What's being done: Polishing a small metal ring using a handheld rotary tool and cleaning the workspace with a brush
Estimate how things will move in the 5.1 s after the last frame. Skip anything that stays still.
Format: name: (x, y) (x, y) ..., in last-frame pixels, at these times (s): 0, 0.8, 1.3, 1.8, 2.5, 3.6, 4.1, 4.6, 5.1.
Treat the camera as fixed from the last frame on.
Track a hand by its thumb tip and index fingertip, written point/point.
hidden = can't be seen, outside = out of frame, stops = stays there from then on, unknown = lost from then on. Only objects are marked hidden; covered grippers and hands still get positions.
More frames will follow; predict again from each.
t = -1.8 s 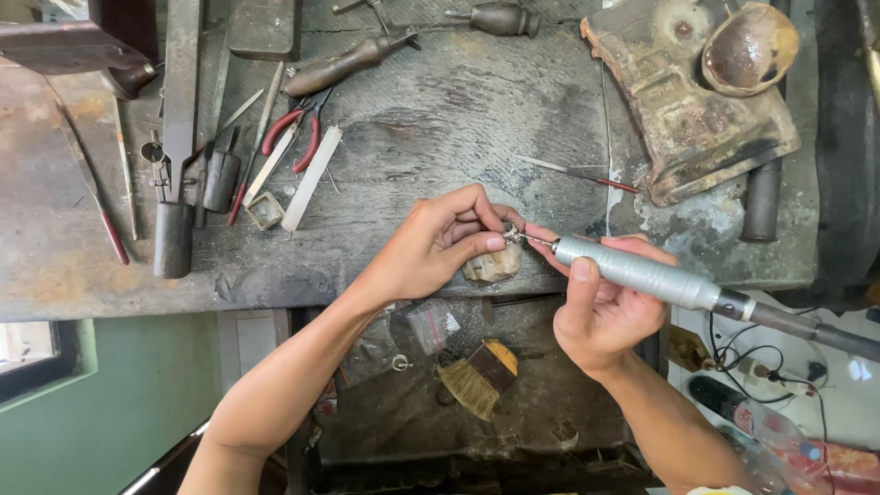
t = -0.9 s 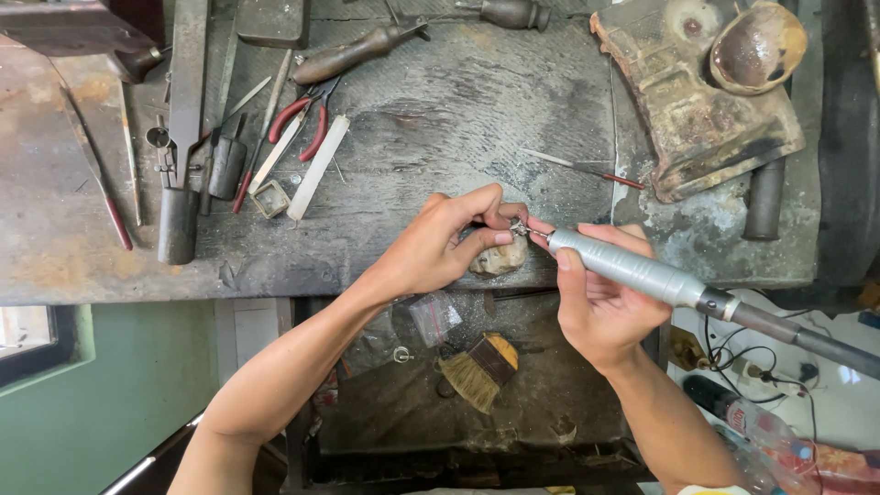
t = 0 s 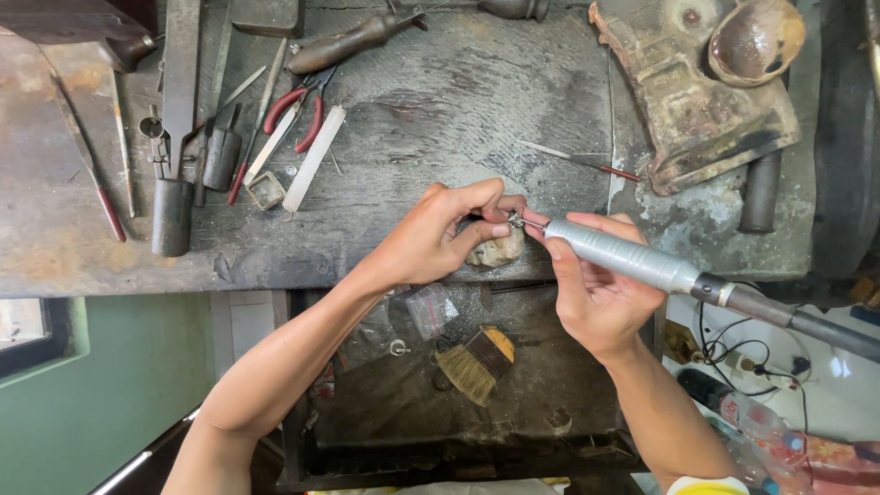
small silver ring: (514, 220) (516, 218) (515, 217) (500, 214) (498, 219) (451, 323) (443, 335) (436, 347) (445, 339)
silver rotary tool handpiece: (624, 256) (629, 249) (742, 185) (711, 133) (705, 129) stops
flat bristle brush with yellow stub handle: (477, 362) (477, 362) (477, 362) (477, 362) (477, 362) (503, 335) (466, 383) (494, 331) (418, 232)
left hand: (515, 228)/(496, 230) (512, 228)/(494, 233) (505, 219)/(487, 221) (498, 227)/(483, 214) (497, 238)/(490, 204) (460, 336)/(457, 319) (422, 322)/(436, 329) (437, 358)/(445, 357) (451, 383)/(451, 348)
right hand: (553, 238)/(571, 219) (556, 234)/(574, 218) (706, 164)/(679, 161) (714, 137)/(678, 124) (581, 284)/(569, 258) (524, 341)/(545, 322) (471, 391)/(489, 358) (513, 332)/(524, 326) (490, 238)/(432, 235)

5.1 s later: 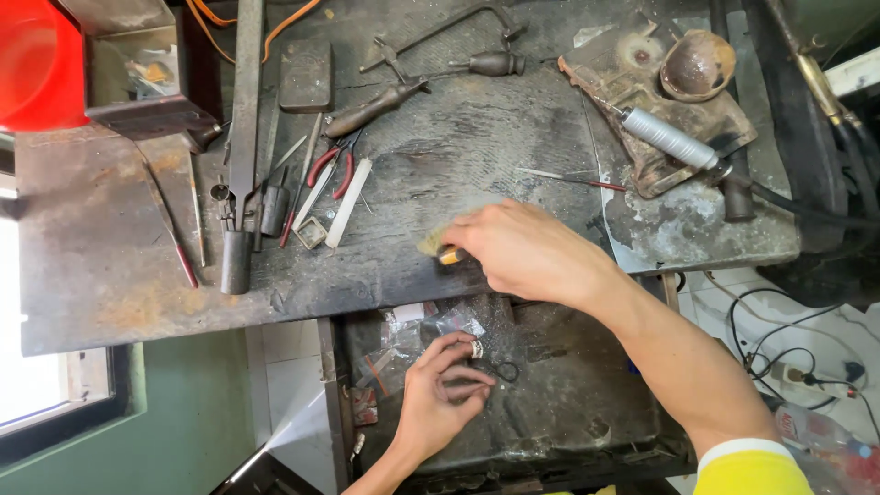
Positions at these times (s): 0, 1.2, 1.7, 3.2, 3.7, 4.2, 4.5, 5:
small silver ring: (476, 349) (474, 360) (457, 354) (477, 308) (481, 302) (484, 298) (484, 297) (488, 286)
flat bristle brush with yellow stub handle: (443, 247) (451, 299) (513, 334) (534, 320) (526, 401) (526, 382) (525, 378) (530, 376)
left hand: (485, 390)/(482, 357) (477, 368)/(485, 352) (446, 348)/(464, 347) (485, 317)/(470, 293) (490, 310)/(474, 287) (493, 310)/(475, 284) (492, 310)/(473, 284) (493, 301)/(483, 285)
right hand: (504, 248)/(454, 253) (499, 318)/(456, 304) (515, 351)/(528, 325) (546, 342)/(553, 314) (523, 398)/(549, 396) (533, 377)/(538, 351) (534, 367)/(529, 342) (591, 302)/(589, 292)

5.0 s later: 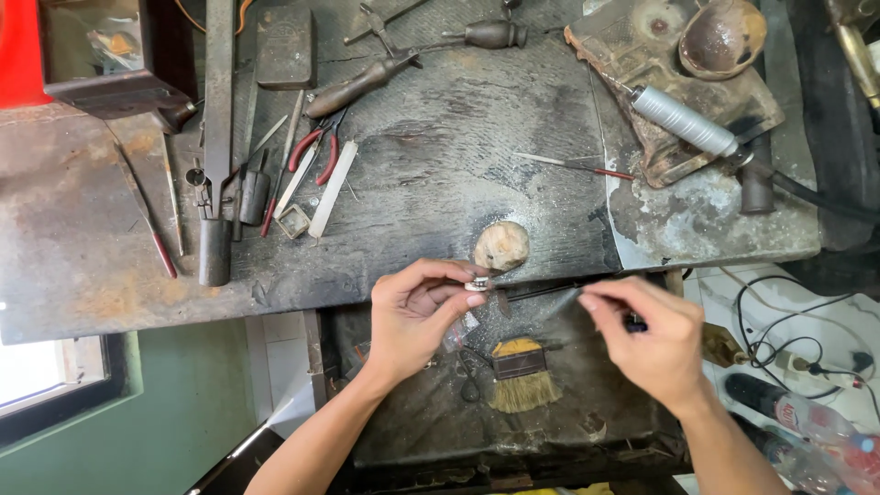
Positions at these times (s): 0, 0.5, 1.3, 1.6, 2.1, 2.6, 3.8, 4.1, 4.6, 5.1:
small silver ring: (477, 283) (502, 213) (503, 220) (507, 222) (512, 216) stops
silver rotary tool handpiece: (683, 121) (686, 118) (687, 269) (678, 249) (637, 222) (632, 223) (637, 228) (630, 229) (617, 239) (613, 238)
left hand: (482, 299)/(471, 282) (509, 230)/(496, 218) (502, 228)/(510, 191) (508, 226)/(515, 214) (504, 232)/(499, 225) (512, 227)/(508, 222) (506, 226)/(503, 221) (507, 227)/(503, 220) stops
right hand: (589, 299)/(588, 288) (674, 134)/(694, 119) (667, 267)/(736, 262) (669, 246)/(684, 226) (616, 223)/(654, 205) (606, 218)/(658, 203) (614, 228)/(651, 213) (605, 229)/(650, 216) (568, 234)/(639, 223) (559, 235)/(633, 224)

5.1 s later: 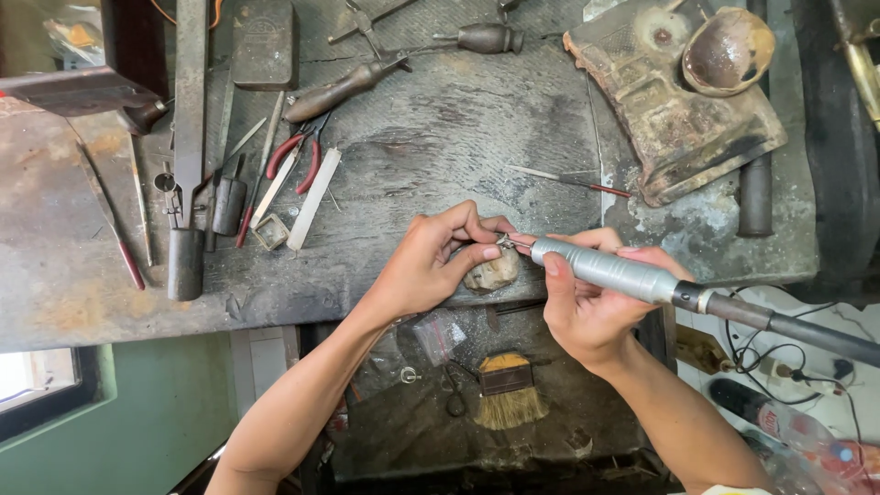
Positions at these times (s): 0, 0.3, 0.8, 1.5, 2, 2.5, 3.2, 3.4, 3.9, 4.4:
right hand: (550, 260)/(628, 253) (569, 257)/(629, 254) stops

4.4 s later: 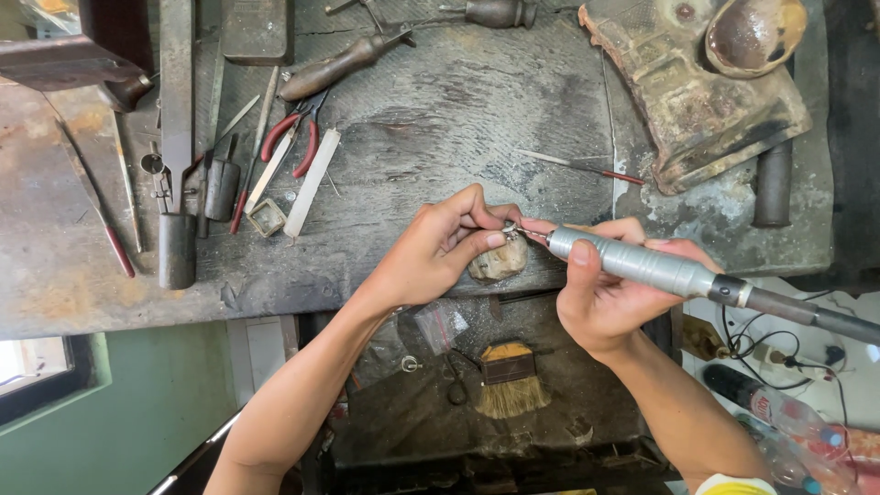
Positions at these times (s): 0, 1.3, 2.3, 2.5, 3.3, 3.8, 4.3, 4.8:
right hand: (590, 252)/(657, 246) (590, 251)/(654, 247) (580, 251)/(650, 241) (580, 251)/(653, 239) (579, 253)/(654, 238) (575, 253)/(654, 239) (572, 253)/(647, 240) (567, 252)/(643, 236)

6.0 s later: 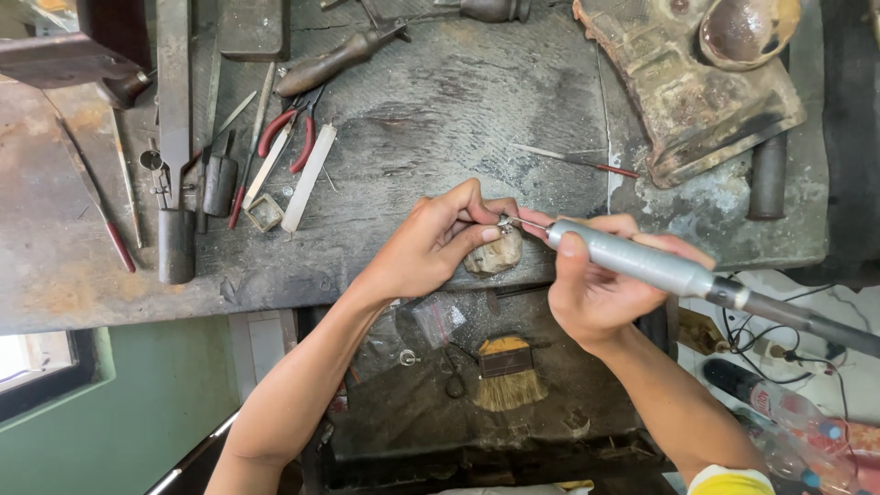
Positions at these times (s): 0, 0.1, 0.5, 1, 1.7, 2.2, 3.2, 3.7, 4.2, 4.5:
silver rotary tool handpiece: (631, 260) (664, 265) (656, 261) (618, 263) (615, 256) (615, 263) (613, 259) (612, 261) (621, 264) (619, 263)
left hand: (499, 228)/(475, 228) (496, 228)/(481, 230) (497, 226)/(481, 229) (498, 230)/(481, 229) (503, 232)/(498, 228) (496, 231)/(492, 227) (495, 233)/(489, 232) (498, 234)/(491, 230) stops
right hand: (574, 244)/(639, 233) (608, 244)/(686, 239) (615, 247)/(667, 234) (571, 255)/(632, 244) (554, 238)/(575, 222) (556, 241)/(579, 228) (551, 237)/(574, 223) (548, 239)/(573, 229) (560, 239)/(585, 233) (560, 239)/(585, 232)

